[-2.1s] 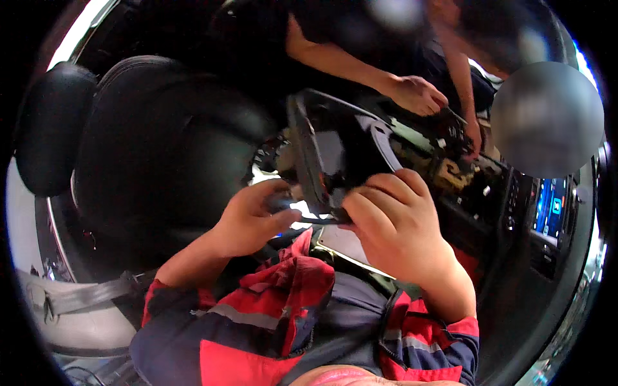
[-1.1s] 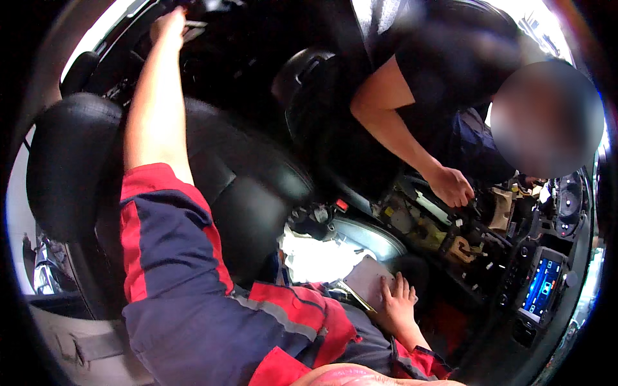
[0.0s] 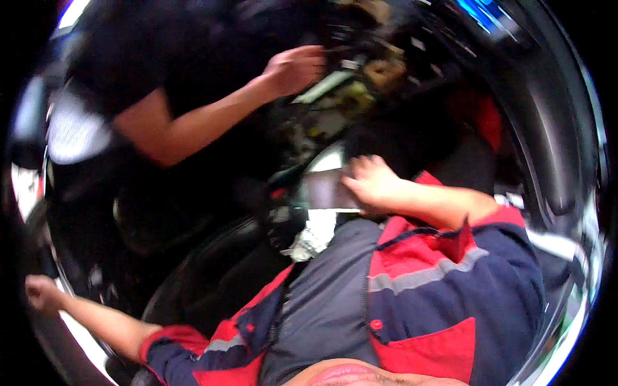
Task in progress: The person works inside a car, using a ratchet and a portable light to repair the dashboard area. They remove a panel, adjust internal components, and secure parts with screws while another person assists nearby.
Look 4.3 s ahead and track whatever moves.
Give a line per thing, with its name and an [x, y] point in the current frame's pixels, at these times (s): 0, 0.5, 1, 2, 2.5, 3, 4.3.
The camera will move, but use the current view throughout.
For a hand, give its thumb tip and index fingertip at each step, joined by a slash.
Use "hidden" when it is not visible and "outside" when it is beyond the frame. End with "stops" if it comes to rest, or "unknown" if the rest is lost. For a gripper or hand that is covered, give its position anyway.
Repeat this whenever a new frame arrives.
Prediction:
portable LED work light: [330, 190] [440, 178] [449, 138] [447, 122] [433, 115] [459, 128] [360, 127]
ratchet wrench: hidden hidden [451, 147] [454, 160] [458, 163] hidden [445, 126]
long socket extension bar: hidden hidden [462, 132] [462, 132] [462, 128] hidden [409, 116]
right hand: [367, 209]/[350, 179] [465, 202]/[442, 182] [455, 150]/[455, 152] [455, 160]/[455, 161] [453, 141]/[458, 145] [440, 170]/[442, 168] [441, 127]/[442, 130]

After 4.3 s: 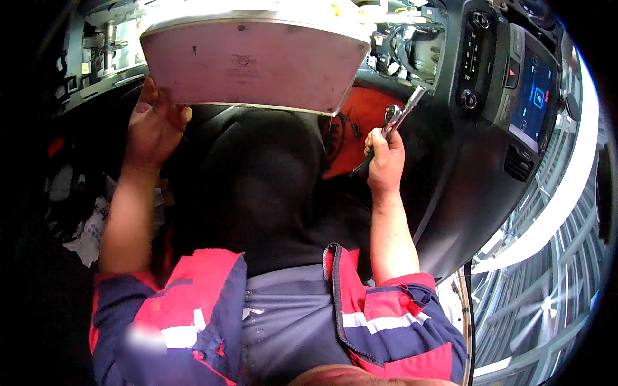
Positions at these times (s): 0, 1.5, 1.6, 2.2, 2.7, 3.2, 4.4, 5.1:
portable LED work light: [253, 63] [160, 122] stops
ratchet wrench: [382, 135] [356, 122] [358, 122] [364, 105] [295, 51] [357, 32] [373, 70] [340, 92]
long socket extension bar: [401, 116] [517, 209] [522, 210] [573, 224] [492, 78] [476, 62] [473, 71] [462, 63]
left hand: [158, 95]/[160, 73] [379, 109]/[374, 102] [380, 111]/[376, 104] [373, 115]/[377, 72] [340, 58]/[340, 41] [381, 46]/[376, 41] [396, 76]/[386, 65] [392, 60]/[381, 57]
right hand: [374, 132]/[373, 136] [518, 231]/[484, 207] [518, 226]/[482, 203] [506, 176]/[482, 180] [403, 58]/[393, 51] [406, 71]/[398, 64] [411, 89]/[356, 60] [325, 93]/[299, 77]

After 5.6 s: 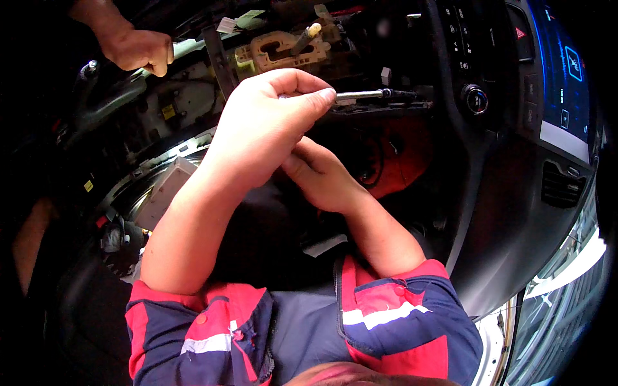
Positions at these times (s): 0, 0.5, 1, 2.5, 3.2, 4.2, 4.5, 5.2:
portable LED work light: [166, 193] [166, 193] [166, 193] [174, 198] [265, 169] [229, 182] [221, 193] [228, 232]
ratchet wrench: [288, 159] [300, 182] hidden hidden hidden hidden hidden hidden
long socket extension bar: [359, 95] [357, 109] [344, 130] [347, 146] [363, 178] stops
left hand: [329, 95]/[325, 92] [334, 108]/[340, 112] [299, 158]/[312, 131] [165, 217]/[151, 196] [230, 231]/[254, 158] [199, 215]/[230, 162] [249, 224]/[232, 175] [246, 238]/[241, 178]
right hand: [280, 160]/[265, 142] [306, 175]/[297, 156] [371, 168]/[361, 147] [352, 175]/[354, 166] [377, 121]/[401, 93] [376, 134]/[390, 113] [369, 136]/[386, 115] [369, 137]/[387, 115]

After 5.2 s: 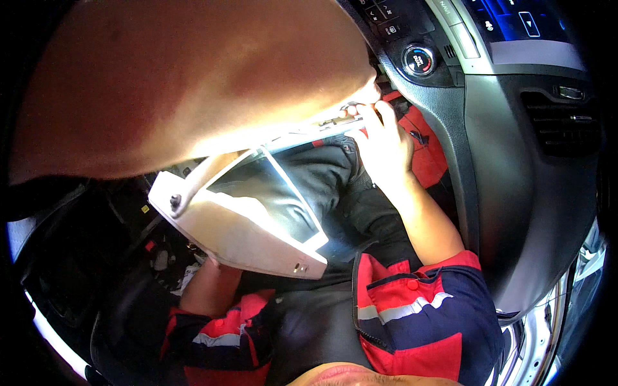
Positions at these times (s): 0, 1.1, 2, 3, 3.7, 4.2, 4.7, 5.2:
portable LED work light: [237, 230] [245, 261] [259, 251] [270, 267] [278, 263] stops
left hand: [230, 225]/[235, 185] [171, 136]/[206, 85] [181, 125]/[209, 66] [270, 287]/[253, 258] [318, 116]/[316, 121] [319, 117]/[320, 123] [321, 116]/[322, 120] [326, 118]/[329, 119]
right hand: [356, 131]/[363, 106] [355, 131]/[364, 109] [352, 130]/[362, 104] [337, 89]/[333, 86] [348, 116]/[336, 105] [344, 118]/[337, 105] stops

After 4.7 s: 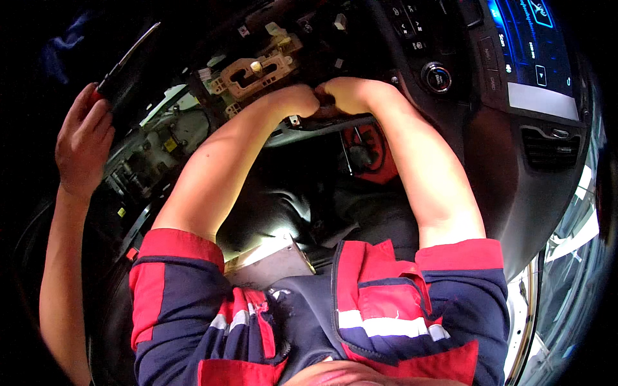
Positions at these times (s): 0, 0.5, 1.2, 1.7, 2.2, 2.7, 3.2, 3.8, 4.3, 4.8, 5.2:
portable LED work light: [270, 262] [270, 262] [270, 262] [270, 262] [235, 262] [252, 264] stops
center console frame: [201, 99] [201, 99] [201, 99] [201, 99] [201, 99] [201, 99] [192, 102] [182, 108] [154, 122] [141, 132] [137, 153]
left hand: [303, 109]/[303, 113] [308, 112]/[310, 113] [327, 109]/[317, 106] [230, 121]/[231, 132] [236, 150]/[228, 145] [232, 275]/[215, 263] [197, 134]/[190, 140] [210, 110]/[208, 106] [171, 135]/[167, 130] [162, 139]/[157, 137] [171, 160]/[147, 136]
right hand: [321, 113]/[315, 101] [325, 113]/[319, 100] [329, 85]/[333, 72] [259, 218]/[264, 180] [255, 258]/[266, 236] [289, 266]/[291, 250] [292, 245]/[292, 226] [332, 116]/[345, 84] [282, 126]/[282, 119] [256, 134]/[251, 116] [255, 147]/[262, 89]

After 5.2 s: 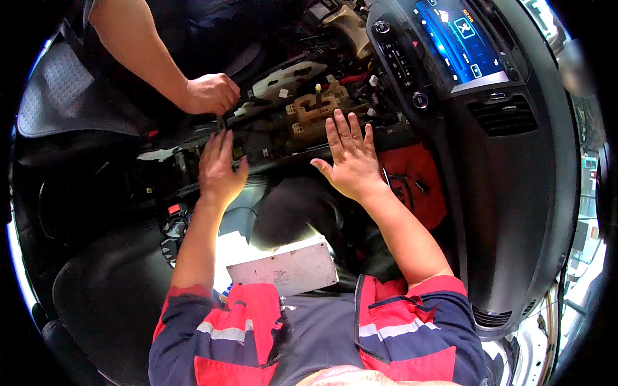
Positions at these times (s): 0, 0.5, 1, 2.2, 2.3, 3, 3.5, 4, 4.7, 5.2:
portable LED work light: [285, 269] [285, 269] [285, 269] [285, 269] [285, 269] [285, 269] [285, 269] [285, 269] [259, 265] [305, 199]
left hand: [246, 157]/[234, 132] [298, 137]/[289, 96] [290, 120]/[284, 84] [284, 104]/[262, 70] [283, 104]/[262, 70] [282, 168]/[277, 148] [284, 176]/[272, 151] [301, 201]/[298, 186] [247, 269]/[248, 248] [262, 204]/[282, 183]
right hand: [315, 163]/[329, 120] [304, 136]/[314, 93] [293, 104]/[292, 64] [288, 98]/[283, 55] [288, 97]/[284, 55] [339, 161]/[348, 138] [327, 175]/[353, 150] [348, 156]/[359, 141] [352, 138]/[348, 140] [360, 237]/[327, 198]

